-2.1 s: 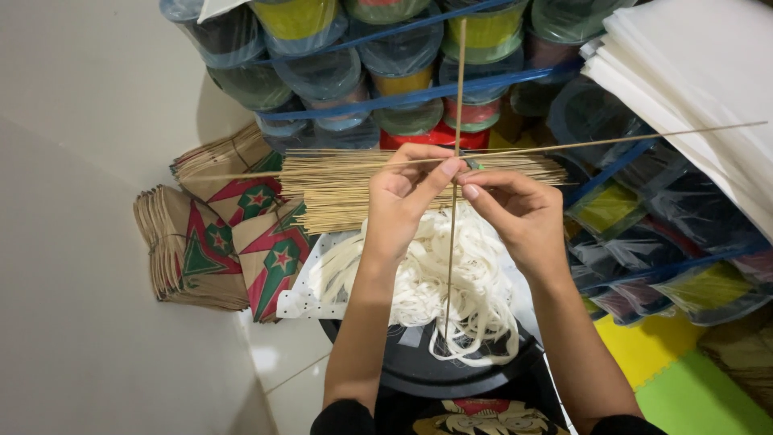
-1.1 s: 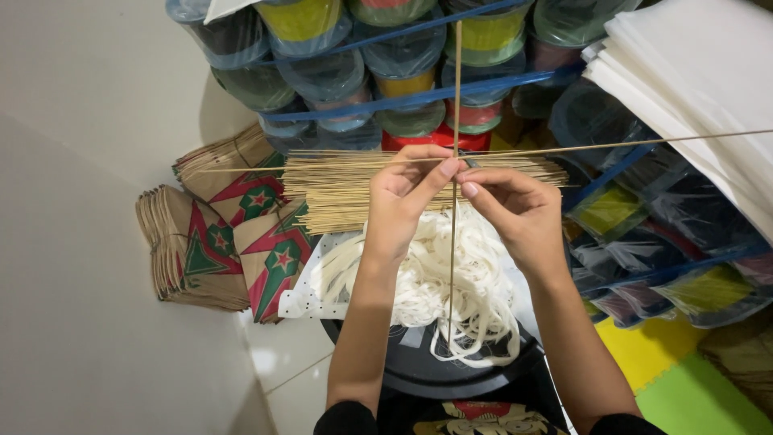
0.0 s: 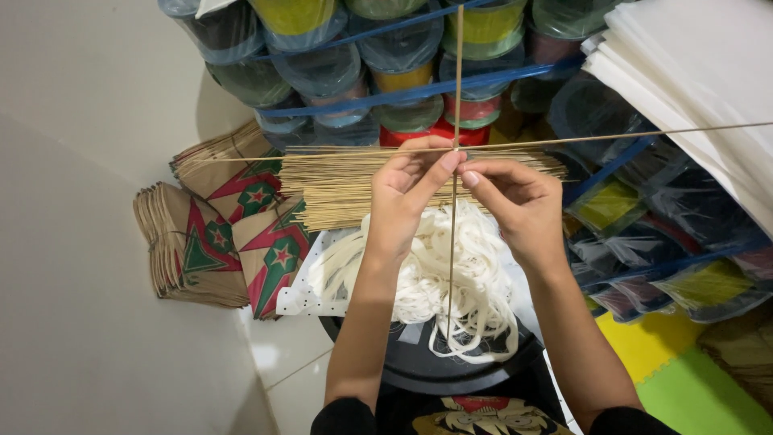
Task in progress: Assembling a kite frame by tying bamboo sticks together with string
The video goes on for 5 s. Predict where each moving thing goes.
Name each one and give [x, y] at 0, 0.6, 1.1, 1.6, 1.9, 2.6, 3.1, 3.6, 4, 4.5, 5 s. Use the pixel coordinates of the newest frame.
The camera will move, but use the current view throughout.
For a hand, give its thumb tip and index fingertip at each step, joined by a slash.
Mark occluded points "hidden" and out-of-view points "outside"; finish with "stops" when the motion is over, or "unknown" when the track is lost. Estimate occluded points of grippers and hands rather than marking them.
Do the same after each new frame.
crossed bamboo stick kite frame: [457, 149] [452, 148] [449, 148] [448, 148] [442, 149] [417, 146] [377, 145] [349, 148] [346, 147] [338, 145] [338, 144]
left hand: [455, 157]/[451, 138] [450, 158]/[448, 135] [447, 158]/[445, 136] [447, 159]/[445, 140] [440, 157]/[438, 138] [418, 153]/[414, 137] [379, 152]/[374, 139] [355, 156]/[348, 148] [351, 155]/[346, 148] [342, 152]/[335, 146] [341, 151]/[335, 144]
right hand: [461, 174]/[464, 162] [458, 174]/[460, 160] [458, 174]/[458, 161] [461, 176]/[461, 165] [470, 172]/[470, 161] [516, 170]/[515, 158] [562, 173]/[557, 164] [599, 182]/[593, 172] [601, 186]/[600, 181] [602, 188]/[590, 181] [591, 164]/[589, 160]

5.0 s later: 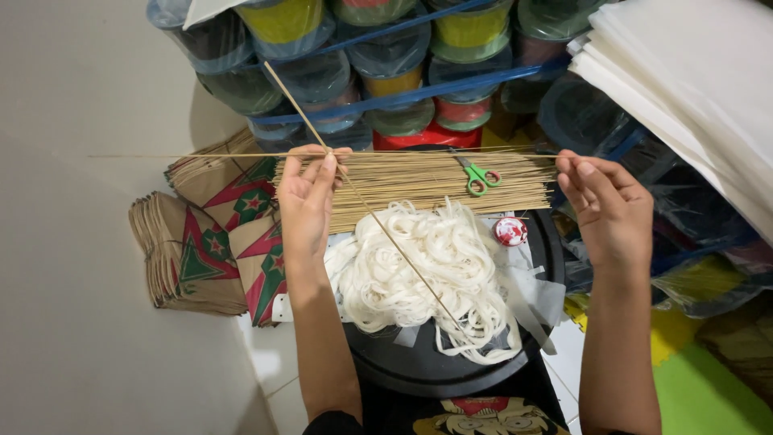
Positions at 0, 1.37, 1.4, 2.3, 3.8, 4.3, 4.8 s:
crossed bamboo stick kite frame: [329, 153] [345, 138] [345, 137] [337, 137] [322, 147] [320, 138] [309, 149]
left hand: [332, 160]/[325, 153] [343, 145]/[345, 141] [343, 145]/[346, 142] [525, 176]/[533, 144] [530, 168]/[535, 161] [550, 171]/[558, 162] [528, 170]/[533, 156]

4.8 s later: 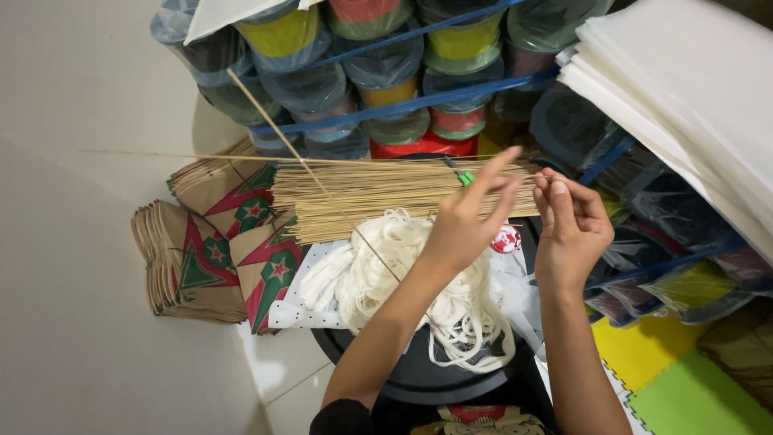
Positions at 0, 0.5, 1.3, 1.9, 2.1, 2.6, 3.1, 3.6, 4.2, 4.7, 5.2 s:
crossed bamboo stick kite frame: [301, 160] [312, 151] [318, 142] [383, 136] [397, 140] [402, 147] [408, 145] [409, 149] stops
left hand: [512, 179]/[515, 166] [316, 152]/[304, 142] [318, 143]/[326, 137] [383, 139]/[389, 129] [398, 142]/[407, 134] [400, 149]/[410, 143] [412, 154]/[405, 135] [408, 157]/[405, 141] [410, 158]/[406, 142] [414, 160]/[410, 146] [416, 162]/[412, 148]
right hand: [558, 186]/[559, 180] [562, 183]/[563, 178] [572, 184]/[572, 178] [479, 161]/[478, 153] [451, 160]/[448, 151] [421, 179]/[423, 166] [427, 173]/[429, 161] [434, 172]/[434, 161] [446, 176]/[441, 170] [450, 183]/[445, 163] [422, 197]/[421, 188]

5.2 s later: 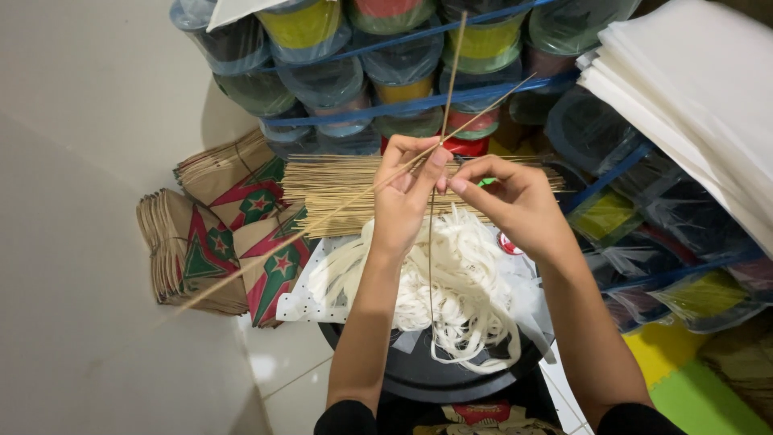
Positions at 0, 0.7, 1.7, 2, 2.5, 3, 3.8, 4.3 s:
crossed bamboo stick kite frame: [441, 143] [441, 150] [446, 153] [444, 153] [425, 148] [379, 143] [360, 143] [346, 144]
left hand: [442, 153]/[437, 139] [439, 154]/[436, 143] [444, 163]/[443, 150] [443, 161]/[444, 147] [421, 157]/[421, 140] [379, 150]/[377, 139] [363, 148]/[359, 138] [349, 147]/[345, 139]
right hand: [447, 189]/[445, 180] [471, 177]/[463, 185] [454, 185]/[451, 175] [449, 187]/[446, 179] [468, 184]/[466, 174] [527, 180]/[531, 168] [539, 168]/[544, 156] [554, 169]/[559, 155]

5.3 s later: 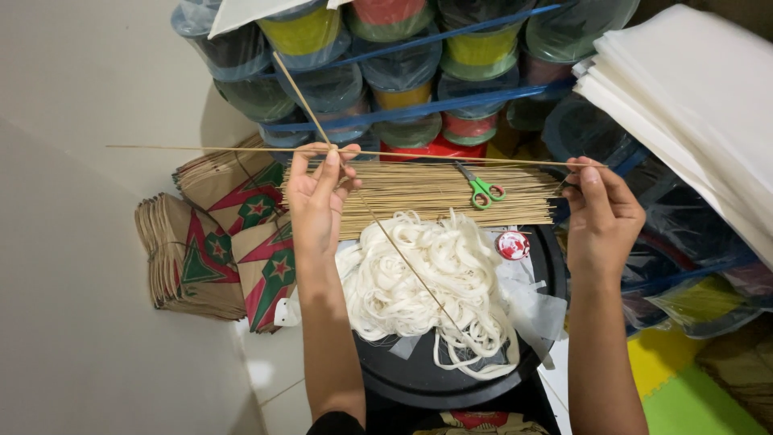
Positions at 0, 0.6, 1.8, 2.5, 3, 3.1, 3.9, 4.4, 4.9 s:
crossed bamboo stick kite frame: [332, 150] [330, 150] [350, 150] [378, 128] [404, 131] [404, 130] [385, 137] [376, 137] [382, 135]
left hand: [336, 156]/[331, 151] [333, 156]/[328, 153] [354, 156]/[351, 150] [383, 133]/[382, 132] [405, 133]/[405, 131] [405, 132]/[389, 135] [557, 171]/[562, 161] [552, 166]/[560, 157] [564, 174]/[568, 162]
right hand: [585, 172]/[578, 164] [591, 172]/[584, 167] [604, 159]/[597, 157] [602, 164]/[595, 161] [600, 170]/[594, 172] [597, 170]/[592, 171] [595, 176]/[589, 169] [597, 173]/[594, 165] [592, 179]/[592, 170]

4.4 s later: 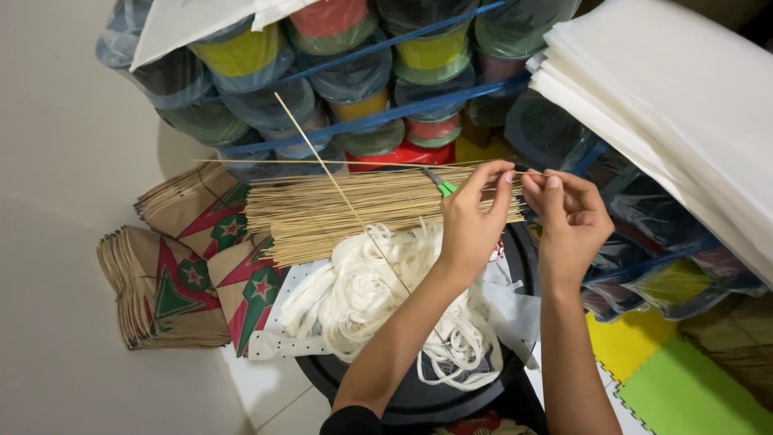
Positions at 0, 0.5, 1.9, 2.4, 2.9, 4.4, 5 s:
left hand: [506, 175]/[513, 166] [517, 184]/[520, 171] [519, 179]/[511, 171] [520, 181]/[515, 170] [521, 182]/[520, 166] [524, 190]/[519, 174] [525, 192]/[524, 182]
right hand: [552, 178]/[549, 170] [547, 186]/[546, 175] [539, 195]/[539, 192] [540, 200]/[539, 198] [535, 202]/[536, 199] [555, 179]/[545, 174] [561, 171]/[556, 171]

